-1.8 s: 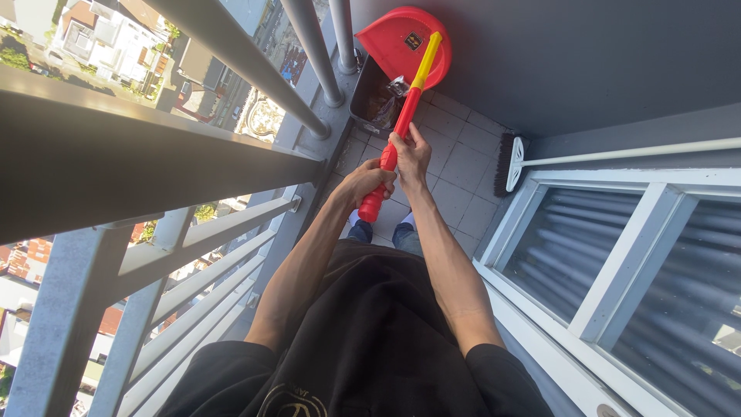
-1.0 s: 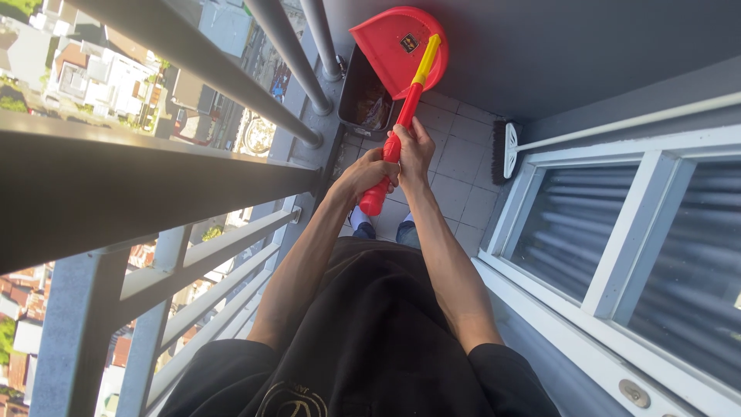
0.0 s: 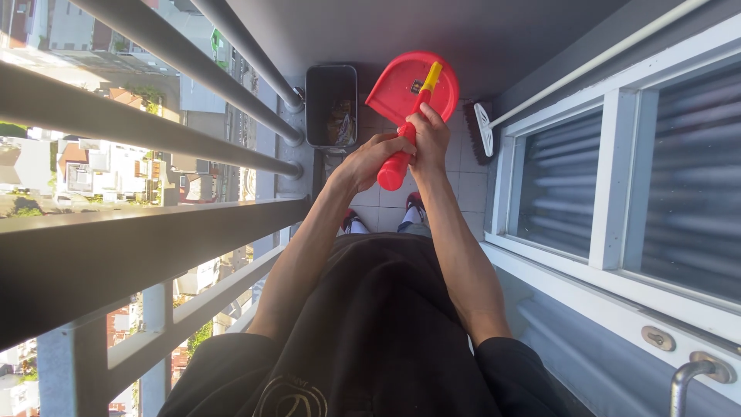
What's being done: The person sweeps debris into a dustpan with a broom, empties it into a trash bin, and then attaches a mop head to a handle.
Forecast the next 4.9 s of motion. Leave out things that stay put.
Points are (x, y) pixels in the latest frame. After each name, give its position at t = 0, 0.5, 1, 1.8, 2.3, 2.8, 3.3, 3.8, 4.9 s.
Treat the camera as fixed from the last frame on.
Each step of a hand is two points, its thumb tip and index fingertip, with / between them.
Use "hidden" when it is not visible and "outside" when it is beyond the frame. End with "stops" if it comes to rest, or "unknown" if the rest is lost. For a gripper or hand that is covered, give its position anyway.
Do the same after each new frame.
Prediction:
red dustpan with long red and yellow handle: (419, 90) (415, 106) (418, 111) (423, 153) (417, 156) (414, 153) (405, 141) (400, 136) (395, 126)
left hand: (408, 147)/(413, 151) (430, 120)/(440, 121) (456, 129)/(462, 97) (456, 122)/(458, 86) (449, 112)/(442, 86) (441, 98)/(433, 78) (424, 90)/(419, 68) (412, 86)/(401, 65) (403, 71)/(396, 51)
right hand: (412, 118)/(422, 101) (435, 107)/(432, 107) (449, 94)/(445, 96) (458, 98)/(440, 93) (442, 115)/(438, 89) (435, 101)/(430, 76) (422, 88)/(416, 67) (409, 79)/(405, 69) (400, 69)/(396, 60)

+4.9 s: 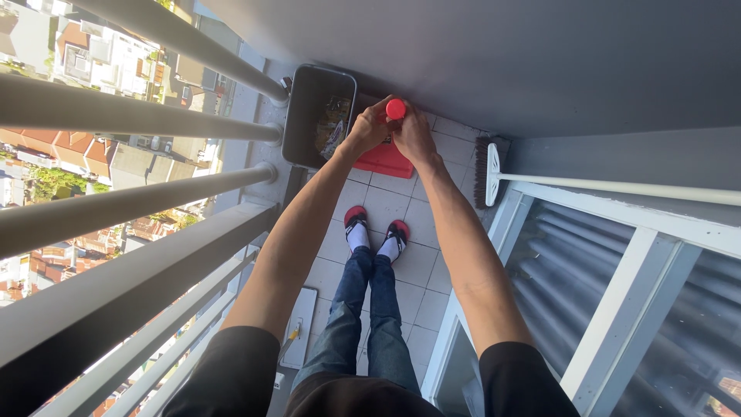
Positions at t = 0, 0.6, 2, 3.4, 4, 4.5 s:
red dustpan with long red and yellow handle: (389, 151) (392, 138) (405, 142) stops
white broom with dark bristles: (608, 186) (608, 186) (608, 186) (608, 186) (687, 150) (661, 161)
left hand: (400, 123)/(398, 94) (404, 111)/(395, 73) (506, 233)/(517, 196) outside outside outside
right hand: (395, 121)/(394, 109) (400, 111)/(406, 82) (537, 229)/(570, 214) outside outside outside

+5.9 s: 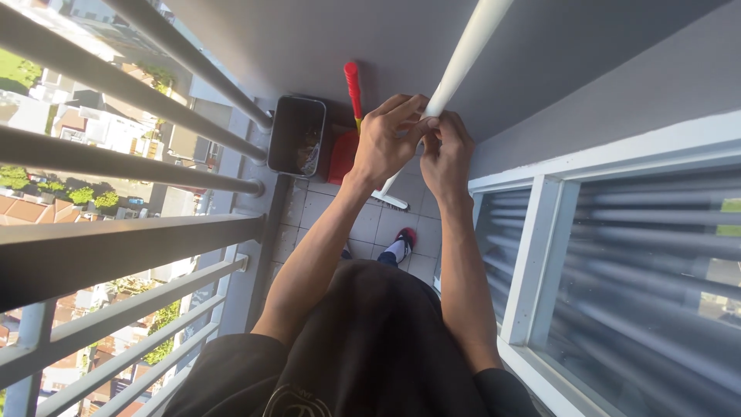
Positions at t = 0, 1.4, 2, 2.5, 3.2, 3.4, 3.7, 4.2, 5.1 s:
white broom with dark bristles: (431, 114) (378, 91) (376, 82) (380, 63) (373, 75) stops
left hand: (435, 122)/(431, 103) (353, 73)/(344, 59) (351, 53)/(346, 43) (356, 25)/(356, 9) (340, 46)/(337, 23) (327, 69)/(323, 48) (313, 88)/(308, 64) (296, 121)/(285, 100) (211, 287)/(183, 282)
right hand: (425, 126)/(425, 114) (350, 81)/(346, 72) (347, 61)/(344, 52) (355, 35)/(353, 21) (358, 46)/(368, 21) (345, 63)/(355, 36) (330, 83)/(340, 56) (320, 109)/(317, 77) (228, 257)/(198, 239)

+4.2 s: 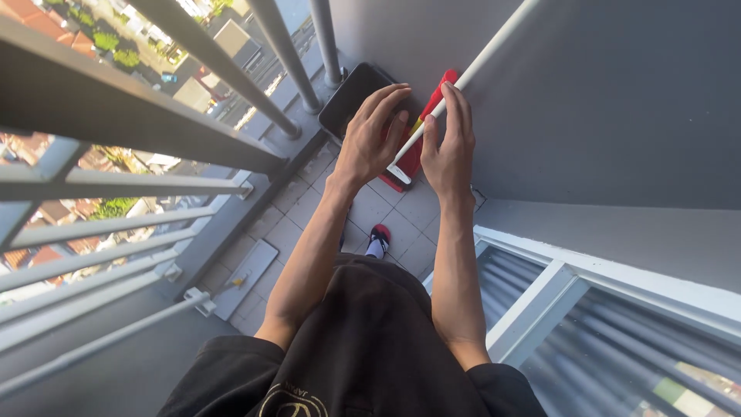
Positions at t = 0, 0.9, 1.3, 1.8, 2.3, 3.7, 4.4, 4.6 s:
flat mop with long gray handle: (162, 315) (162, 315) (162, 315) (162, 315) (162, 315) (107, 294) (124, 298) (131, 294)
left hand: (407, 115)/(407, 90) (252, 222)/(232, 205) (151, 300)/(120, 289) (24, 414)/outside outside outside outside outside
right hand: (430, 115)/(444, 84) (277, 202)/(263, 172) (178, 257)/(148, 234) (57, 357)/(2, 352) outside outside outside outside

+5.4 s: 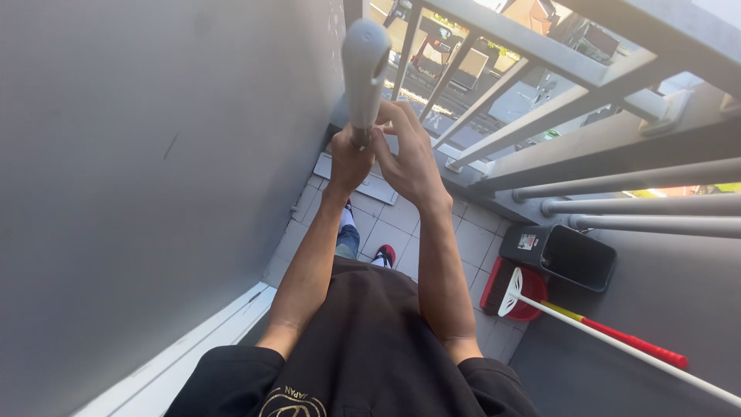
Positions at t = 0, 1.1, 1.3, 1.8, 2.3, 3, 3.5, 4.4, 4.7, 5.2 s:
flat mop with long gray handle: (360, 137) (367, 174) (346, 172) (320, 170) (303, 167) (317, 180) (312, 207) (281, 245) (280, 245) (291, 232)
left hand: (382, 129)/(381, 122) (383, 176)/(375, 154) (370, 177)/(362, 169) (339, 175)/(330, 165) (318, 167)/(311, 174) (321, 218)/(285, 180) (330, 218)/(302, 216) (289, 302)/(290, 301) (288, 311)/(271, 313) (310, 287)/(282, 280)
right hand: (371, 130)/(369, 103) (345, 213)/(350, 203) (316, 215)/(326, 202) (269, 209)/(280, 185) (250, 201)/(259, 175) (302, 210)/(293, 190) (319, 230)/(305, 217) (289, 283)/(290, 271) (285, 292)/(288, 280) (290, 279)/(291, 266)

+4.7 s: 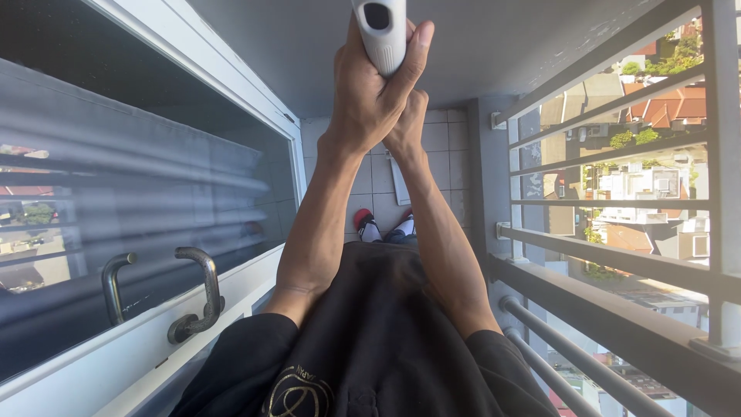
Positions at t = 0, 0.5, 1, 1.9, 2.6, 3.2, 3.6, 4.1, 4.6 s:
flat mop with long gray handle: (390, 75) (413, 82) (461, 94) (520, 110) (545, 114) (550, 126) (496, 117) (426, 96) (405, 83)
left hand: (428, 40)/(409, 33) (469, 42)/(451, 21) (544, 58)/(526, 70) (620, 73)/(603, 100) (665, 83)/(636, 98) (679, 92)/(624, 120) (591, 79)/(565, 112) (490, 55)/(470, 89) (463, 42)/(453, 66)
right hand: (366, 90)/(376, 90) (382, 88)/(391, 85) (415, 119)/(431, 96) (471, 135)/(475, 109) (500, 127)/(498, 111) (506, 137)/(505, 115) (475, 138)/(482, 141) (416, 133)/(420, 131) (383, 112)/(393, 67)

